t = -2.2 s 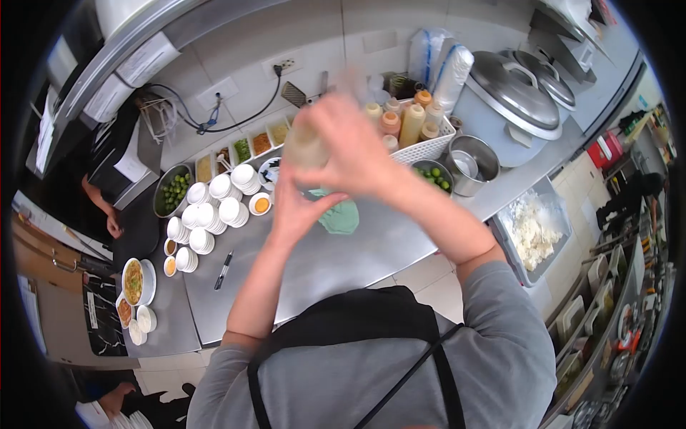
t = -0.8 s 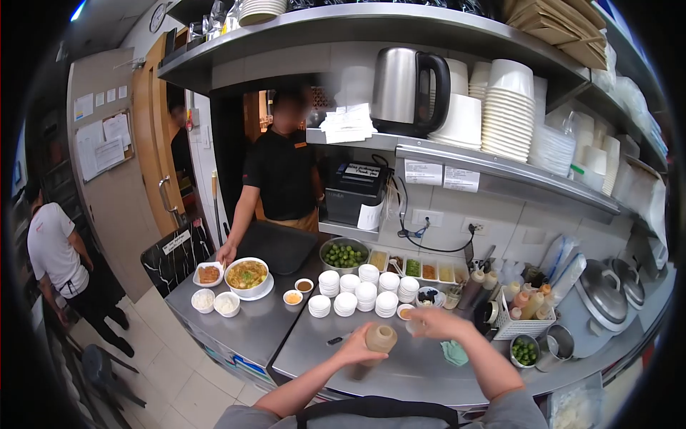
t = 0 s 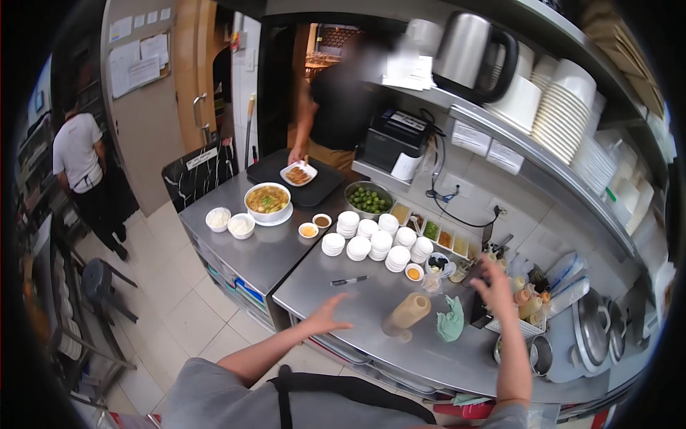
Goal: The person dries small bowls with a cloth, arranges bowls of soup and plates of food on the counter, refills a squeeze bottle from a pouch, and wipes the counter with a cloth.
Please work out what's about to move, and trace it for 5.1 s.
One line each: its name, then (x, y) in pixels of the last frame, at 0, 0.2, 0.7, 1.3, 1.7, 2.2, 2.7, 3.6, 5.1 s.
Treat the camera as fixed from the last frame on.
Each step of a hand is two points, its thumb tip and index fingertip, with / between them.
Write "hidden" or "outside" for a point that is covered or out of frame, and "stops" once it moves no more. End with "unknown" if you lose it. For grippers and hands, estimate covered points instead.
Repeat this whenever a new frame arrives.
left hand: (351, 328)/(343, 293) (266, 304)/(259, 282) (183, 231)/(182, 222) (203, 216)/(203, 212) (204, 210)/(205, 204) (210, 216)/(212, 210) (211, 215)/(212, 210) (208, 215)/(209, 208) (203, 184)/(208, 176)
right hand: (473, 284)/(483, 258) (477, 193)/(479, 156) outside outside outside outside outside outside (276, 134)/(285, 138)

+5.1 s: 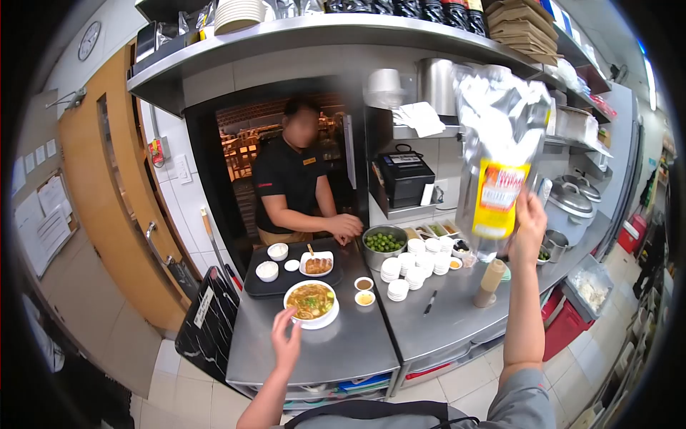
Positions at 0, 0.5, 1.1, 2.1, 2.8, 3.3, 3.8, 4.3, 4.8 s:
foil pouch with yellow label: (498, 161) (527, 294) (480, 264) (292, 7) hidden hidden hidden hidden hidden
left hand: (298, 324)/(296, 311) (527, 261)/(513, 252) (445, 230)/(432, 213) (263, 363)/(250, 360) stops
right hand: (523, 192)/(514, 194) (538, 309)/(536, 317) (482, 303)/(483, 275) outside outside outside unknown

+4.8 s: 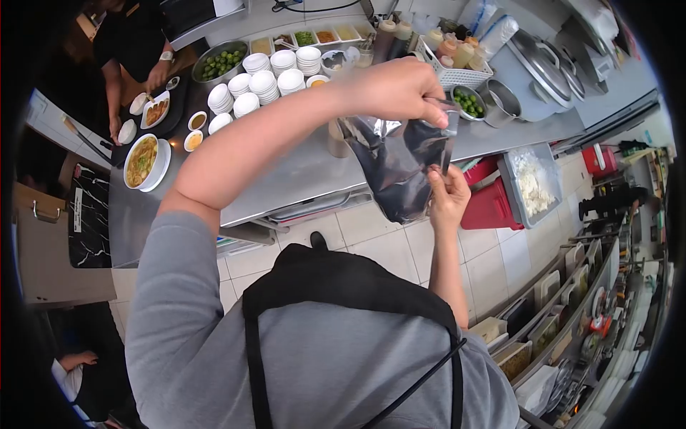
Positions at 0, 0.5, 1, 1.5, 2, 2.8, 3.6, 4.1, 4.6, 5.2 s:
silver foil sauce pouch: (402, 159) (414, 82) (421, 72) (411, 70) (410, 68) (411, 58) (405, 49) (404, 46) stops
left hand: (444, 127)/(411, 109) (436, 28)/(427, 25) (412, 28)/(406, 29) (386, 43)/(380, 38) (381, 46)/(373, 43) (371, 40)/(365, 40) (359, 40)/(354, 38) (354, 38)/(350, 38) stops
right hand: (433, 174)/(436, 165) (474, 141)/(442, 118) (500, 115)/(482, 101) (495, 98)/(490, 89) (497, 88)/(498, 80) (503, 63)/(504, 62) (497, 42)/(494, 38) (493, 34)/(491, 29) (489, 29)/(487, 29) (476, 28)/(475, 29)

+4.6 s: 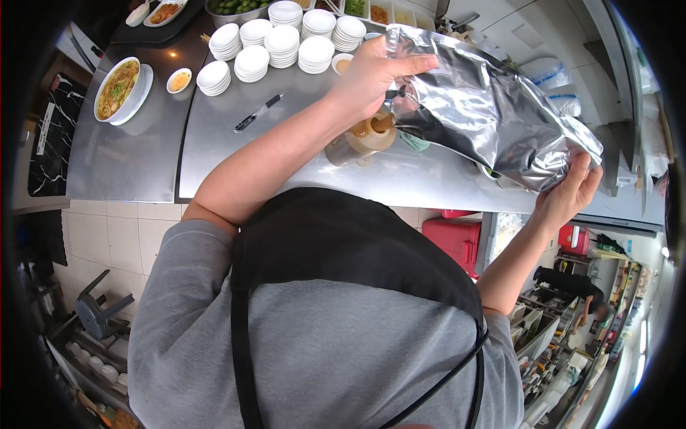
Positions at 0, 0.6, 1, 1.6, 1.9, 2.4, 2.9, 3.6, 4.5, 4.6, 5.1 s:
silver foil sauce pouch: (488, 109) (482, 103) (463, 100) (425, 111) (468, 125) (644, 112) hidden hidden hidden hidden hidden
left hand: (433, 62)/(428, 56) (431, 61)/(427, 54) (423, 63)/(423, 58) (415, 76)/(412, 67) (505, 109)/(506, 86) unknown
right hand: (586, 157)/(583, 151) (573, 139)/(569, 135) (546, 123)/(539, 123) (474, 131)/(462, 126) (491, 156)/(478, 141) (616, 145)/(620, 134) unknown

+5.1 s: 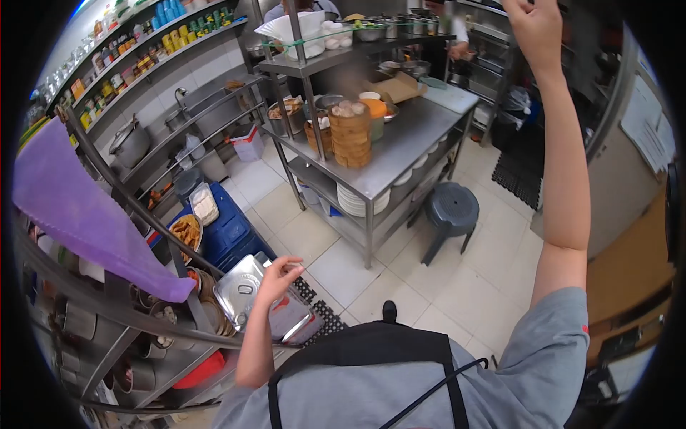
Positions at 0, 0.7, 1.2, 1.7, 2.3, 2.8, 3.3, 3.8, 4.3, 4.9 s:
white paper towel: hidden (304, 19) (309, 18) outside (341, 285) outside outside hidden hidden hidden
left hand: (302, 269)/(301, 261) (296, 125)/(295, 123) (311, 26)/(310, 18) (309, 27)/(308, 18) (378, 272)/(359, 276) outside unknown
right hand: outside (318, 20)/(315, 16) (325, 26)/(326, 23) outside (377, 275)/(366, 272) outside unknown

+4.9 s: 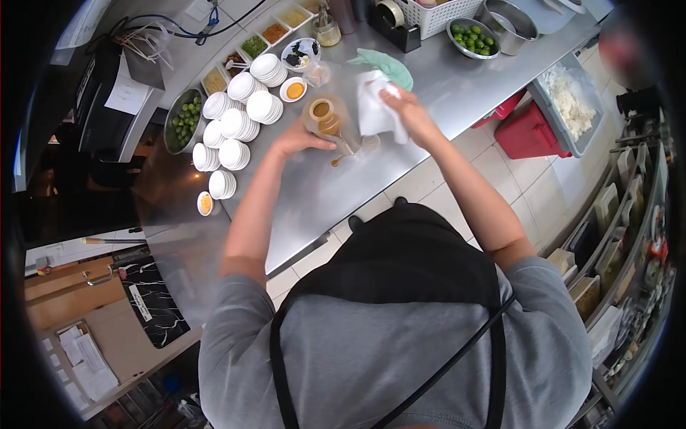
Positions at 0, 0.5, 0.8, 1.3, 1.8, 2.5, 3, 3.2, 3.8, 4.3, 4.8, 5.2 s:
translucent squeeze bottle: (332, 123) (286, 106) (279, 119) (256, 121) (255, 131) (267, 150) (264, 149) (263, 149) (262, 150) (270, 153) stops
white paper towel: (379, 106) (359, 152) (334, 150) (313, 128) (302, 116) (275, 121) (269, 133) (272, 134) (280, 156) (323, 140) (331, 158) (332, 161)
left hand: (333, 149)/(335, 117) (306, 129)/(301, 85) (304, 138)/(289, 97) (290, 138)/(243, 109) (288, 155)/(248, 121) (293, 154)/(257, 136) (291, 151)/(255, 139) (290, 151)/(257, 140) (290, 152)/(255, 142) (302, 199)/(287, 173) (322, 199)/(321, 154) (313, 183)/(315, 156)
right hand: (382, 95)/(375, 90) (380, 125)/(359, 128) (354, 122)/(328, 121) (330, 111)/(308, 98) (320, 92)/(292, 80) (257, 93)/(254, 100) (253, 108)/(250, 123) (260, 114)/(259, 120) (279, 129)/(274, 138) (346, 110)/(317, 108) (350, 157)/(336, 147) (338, 172)/(335, 145)

